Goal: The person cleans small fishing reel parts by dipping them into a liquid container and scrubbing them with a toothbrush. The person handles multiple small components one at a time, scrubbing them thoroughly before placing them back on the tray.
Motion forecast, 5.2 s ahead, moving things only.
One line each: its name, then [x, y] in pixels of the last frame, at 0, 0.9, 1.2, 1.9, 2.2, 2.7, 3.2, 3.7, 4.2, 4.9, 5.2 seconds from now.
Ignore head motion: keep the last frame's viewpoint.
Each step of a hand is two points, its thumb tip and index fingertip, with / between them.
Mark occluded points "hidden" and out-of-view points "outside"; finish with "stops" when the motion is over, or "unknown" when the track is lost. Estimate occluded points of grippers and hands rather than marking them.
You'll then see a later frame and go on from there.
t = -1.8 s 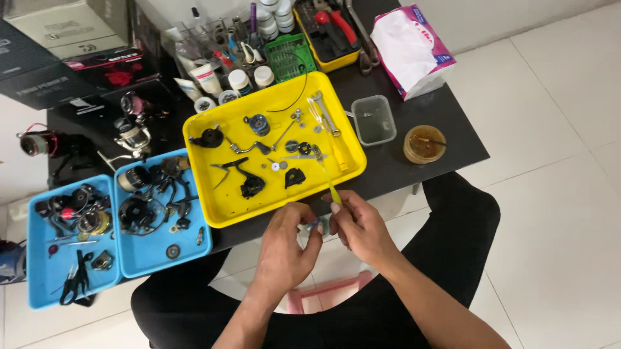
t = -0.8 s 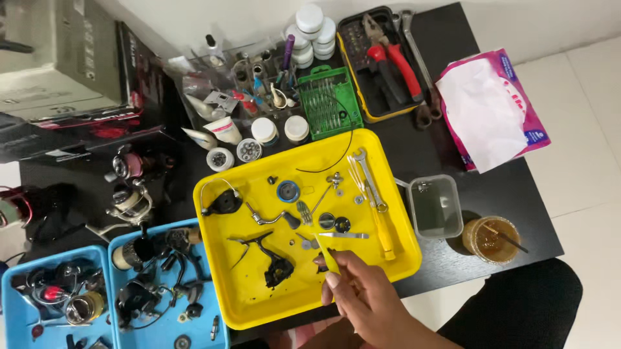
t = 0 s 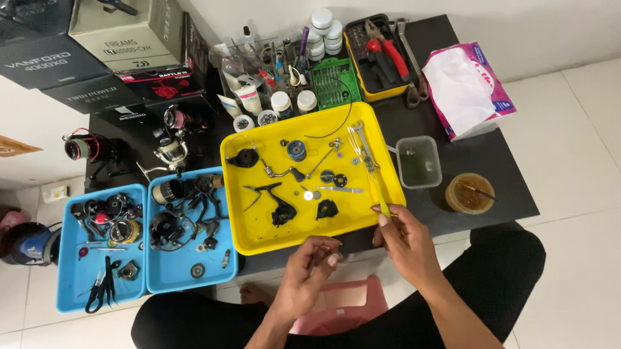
yellow toothbrush: [379, 196] [378, 216] [389, 201] [380, 185] [377, 182] [381, 186] [397, 185] [386, 186] [386, 203] [424, 212] [416, 210]
small silver ball bearing: [340, 155] [340, 155] [340, 155] [340, 155] [340, 155] [345, 155] [351, 155] [365, 164] [378, 161] [372, 150] [355, 163]
left hand: [334, 257]/[337, 248] [338, 255]/[332, 235] [328, 259]/[322, 237] [332, 209]/[330, 200] [318, 191]/[318, 184] [336, 158]/[338, 155] [348, 153]/[350, 152] [356, 157]/[362, 158] [372, 154]/[375, 154] [384, 142]/[388, 134] [367, 155]/[361, 147]
right hand: [380, 220]/[371, 212] [375, 226]/[370, 218] [377, 205]/[379, 191] [379, 196]/[385, 178] [383, 194]/[385, 178] [383, 202]/[386, 183] [400, 210]/[402, 189] [390, 209]/[391, 193] [384, 213]/[383, 197] [431, 228]/[429, 218] [424, 227]/[421, 216]

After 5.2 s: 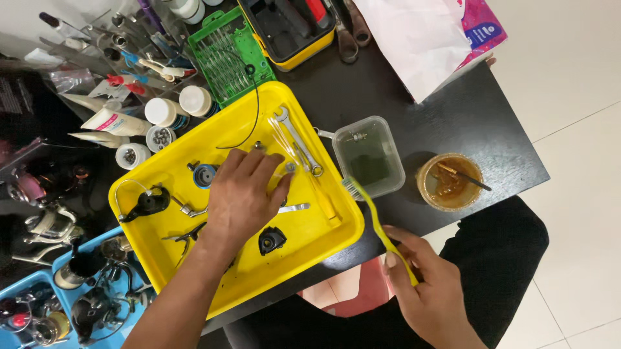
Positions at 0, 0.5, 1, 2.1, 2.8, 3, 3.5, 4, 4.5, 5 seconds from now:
yellow toothbrush: [377, 228] [399, 178] [400, 158] [403, 184] [395, 185] [397, 185] [336, 215] [344, 240] stops
left hand: [292, 172]/[280, 162] [349, 156]/[350, 164] [363, 161]/[368, 170] [369, 155]/[365, 159] [359, 161]/[364, 155] [355, 156]/[360, 152] [363, 157]/[366, 154] [369, 162]/[371, 158] [373, 160]/[372, 122] [375, 163]/[369, 122]
right hand: [390, 257]/[386, 231] [405, 204]/[405, 177] [407, 185]/[411, 158] [416, 209]/[412, 185] [408, 212]/[408, 194] [409, 218]/[408, 186] [339, 249]/[339, 223] [339, 252]/[351, 222] [382, 208]/[387, 159] [384, 206]/[393, 162]

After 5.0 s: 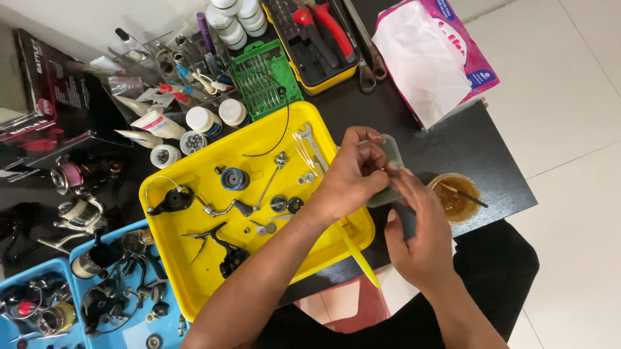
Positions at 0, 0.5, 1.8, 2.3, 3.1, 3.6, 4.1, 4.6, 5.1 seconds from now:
left hand: [384, 176]/[381, 141] [383, 176]/[380, 146] [376, 174]/[371, 141] [376, 175]/[370, 141] [380, 176]/[372, 141] [379, 179]/[373, 143] [380, 180]/[372, 143] [379, 179]/[372, 143] [373, 172]/[366, 139]
right hand: [393, 211]/[403, 172] [401, 211]/[405, 171] [400, 197]/[406, 166] [397, 196]/[403, 169] [390, 203]/[397, 166] [395, 202]/[395, 170] [405, 198]/[408, 168] [403, 193]/[405, 164] [406, 198]/[408, 166]

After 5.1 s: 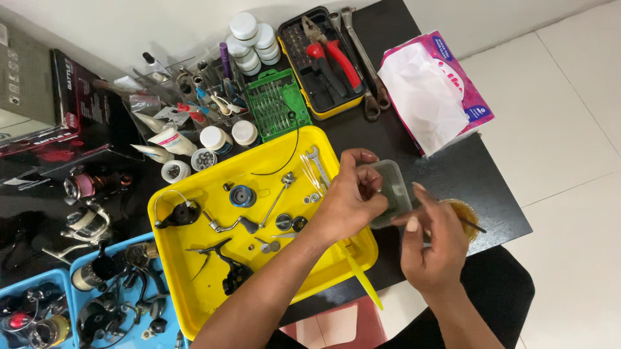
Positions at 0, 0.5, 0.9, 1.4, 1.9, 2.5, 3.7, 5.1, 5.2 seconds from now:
left hand: [380, 195]/[374, 163] [382, 198]/[376, 164] [384, 198]/[379, 165] [385, 199]/[379, 165] [385, 199]/[379, 166] [378, 190]/[393, 180] [377, 190]/[369, 169] [386, 195]/[381, 170] [385, 196]/[380, 169]
right hand: [412, 220]/[414, 190] [419, 220]/[418, 191] [407, 222]/[406, 191] [411, 221]/[407, 191] [416, 226]/[420, 198] [431, 235]/[437, 208] [384, 226]/[404, 182] [404, 227]/[410, 185] [407, 225]/[413, 184]

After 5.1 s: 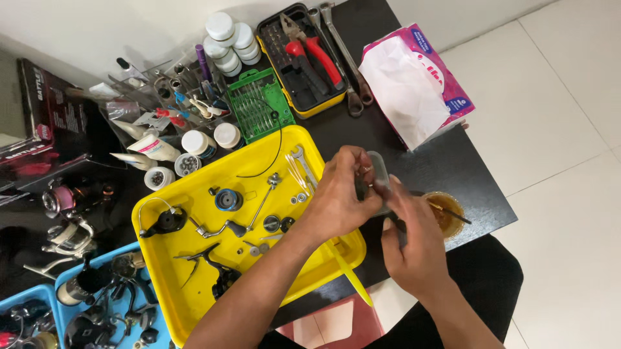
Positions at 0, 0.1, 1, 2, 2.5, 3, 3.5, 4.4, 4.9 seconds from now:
right hand: [388, 223]/[392, 180] [392, 221]/[395, 180] [397, 223]/[399, 185] [397, 228]/[403, 182] [390, 233]/[386, 186] [390, 236]/[380, 189] [392, 234]/[389, 185] [389, 237]/[380, 186] [391, 236]/[386, 187]

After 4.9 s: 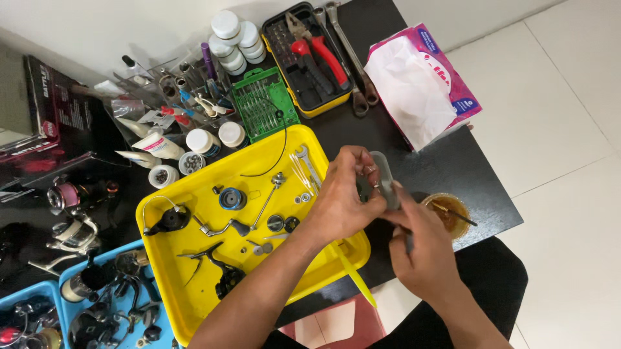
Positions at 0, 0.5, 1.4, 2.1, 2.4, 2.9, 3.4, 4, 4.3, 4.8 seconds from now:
small silver ball bearing: [376, 187] [376, 189] [371, 186] [372, 186] [374, 184] [373, 186] [374, 185] [366, 185] [334, 194] [263, 223]
left hand: [375, 194]/[368, 165] [378, 195]/[367, 167] [371, 194]/[362, 165] [370, 194]/[362, 163] [371, 193]/[365, 161] [371, 195]/[364, 163] [371, 195]/[364, 164] [362, 192]/[355, 163] [331, 198]/[313, 181] [264, 230]/[266, 216]
right hand: [397, 234]/[393, 185] [399, 239]/[392, 192] [391, 245]/[390, 190] [390, 235]/[406, 189] [394, 235]/[409, 189] [397, 234]/[417, 188] [396, 237]/[410, 186] [397, 244]/[408, 195] [385, 252]/[385, 212] [306, 242]/[294, 221]

